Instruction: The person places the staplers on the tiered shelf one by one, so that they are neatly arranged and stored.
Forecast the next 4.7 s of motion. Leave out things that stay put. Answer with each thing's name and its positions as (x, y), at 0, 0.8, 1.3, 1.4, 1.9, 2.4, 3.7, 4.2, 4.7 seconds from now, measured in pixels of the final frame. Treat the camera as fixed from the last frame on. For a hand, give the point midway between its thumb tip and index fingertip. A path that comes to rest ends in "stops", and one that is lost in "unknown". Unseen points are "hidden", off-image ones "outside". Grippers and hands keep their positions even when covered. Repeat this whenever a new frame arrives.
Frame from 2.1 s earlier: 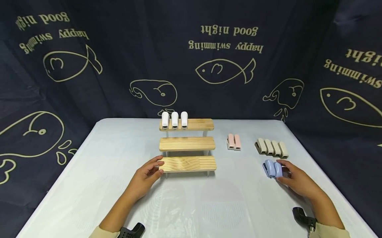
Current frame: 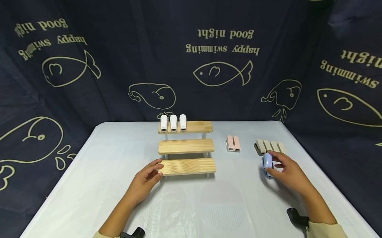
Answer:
blue mini stapler: (267, 161) (236, 146) (223, 139) (221, 138) (207, 130) (197, 124) (192, 121) stops
right hand: (268, 161) (236, 147) (223, 140) (221, 139) (207, 130) (196, 124) (192, 120) (208, 123) (237, 136)

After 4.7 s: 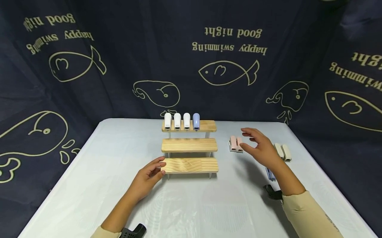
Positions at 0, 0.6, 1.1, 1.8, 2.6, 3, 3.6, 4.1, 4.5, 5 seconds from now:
blue mini stapler: (270, 174) (270, 174) (272, 171) (273, 171) (273, 172) (273, 172) (271, 171) (270, 169) (264, 166) (250, 155)
right hand: (242, 137) (266, 156) (273, 166) (273, 171) (272, 172) (273, 172) (272, 172) (271, 169) (265, 166) (250, 157)

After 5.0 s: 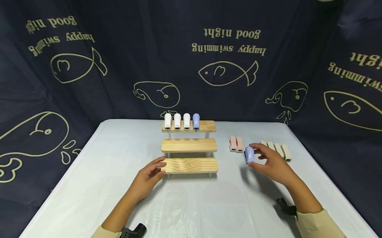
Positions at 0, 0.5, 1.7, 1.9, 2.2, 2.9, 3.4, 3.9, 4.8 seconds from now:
blue mini stapler: (249, 155) (228, 141) (207, 121) stops
right hand: (249, 156) (229, 141) (206, 120) (205, 120) (205, 120) (225, 124) (241, 135) (241, 143) (240, 144)

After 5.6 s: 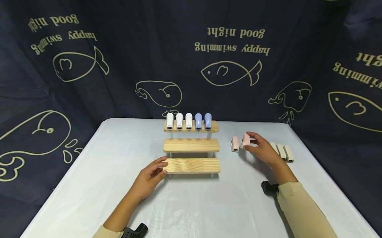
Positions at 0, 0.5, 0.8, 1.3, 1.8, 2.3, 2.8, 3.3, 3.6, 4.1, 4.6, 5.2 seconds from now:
pink mini stapler: (246, 141) (238, 137) (231, 137) (221, 140) (209, 142) (194, 142) (180, 142) (172, 143) stops
right hand: (246, 140) (238, 136) (232, 137) (221, 140) (209, 142) (192, 142) (178, 143) (169, 144) stops

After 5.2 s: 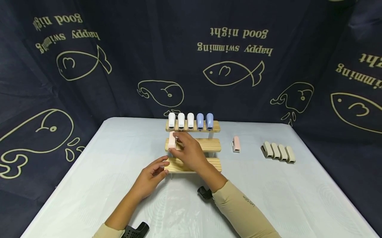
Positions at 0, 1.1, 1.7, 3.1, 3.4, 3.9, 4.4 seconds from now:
pink mini stapler: (236, 144) (236, 144) (236, 144) (236, 142) (235, 140) (236, 134) (228, 133)
right hand: (171, 143) (225, 136) (237, 137) (236, 142) (236, 140) (236, 134) (227, 132)

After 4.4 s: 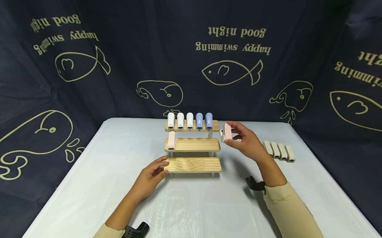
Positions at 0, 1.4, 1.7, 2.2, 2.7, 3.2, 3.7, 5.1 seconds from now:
pink mini stapler: (227, 133) (182, 145) (181, 145) (182, 142) stops
right hand: (226, 132) (180, 144) (180, 145) (180, 143) (181, 142) (181, 142) (188, 144) (276, 144)

